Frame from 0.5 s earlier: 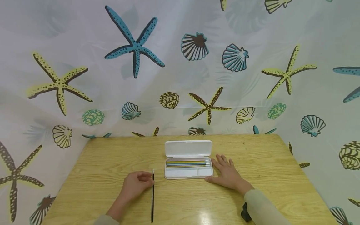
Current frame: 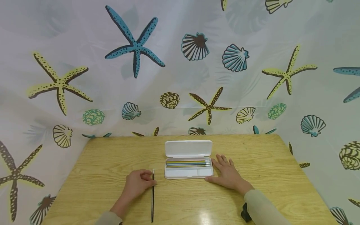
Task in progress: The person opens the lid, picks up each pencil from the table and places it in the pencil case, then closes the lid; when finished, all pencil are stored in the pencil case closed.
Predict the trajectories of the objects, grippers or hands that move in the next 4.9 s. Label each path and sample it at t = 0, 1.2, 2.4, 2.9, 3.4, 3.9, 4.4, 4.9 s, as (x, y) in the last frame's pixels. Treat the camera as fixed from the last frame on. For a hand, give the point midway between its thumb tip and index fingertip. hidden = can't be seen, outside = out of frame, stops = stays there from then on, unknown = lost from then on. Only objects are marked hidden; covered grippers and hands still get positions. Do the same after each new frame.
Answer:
black pencil: (152, 196) (145, 180) (169, 163) (178, 162) (186, 161) (188, 162) (188, 163) hidden
left hand: (148, 171) (150, 167) (171, 156) (180, 155) (187, 155) (190, 156) (189, 157) (189, 153)

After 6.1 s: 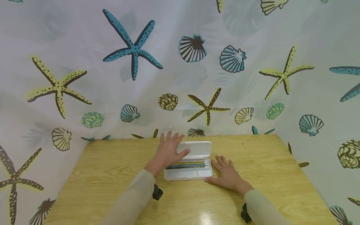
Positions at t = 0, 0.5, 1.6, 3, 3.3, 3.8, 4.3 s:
left hand: (177, 139) (177, 144) (177, 163) (181, 163) unknown

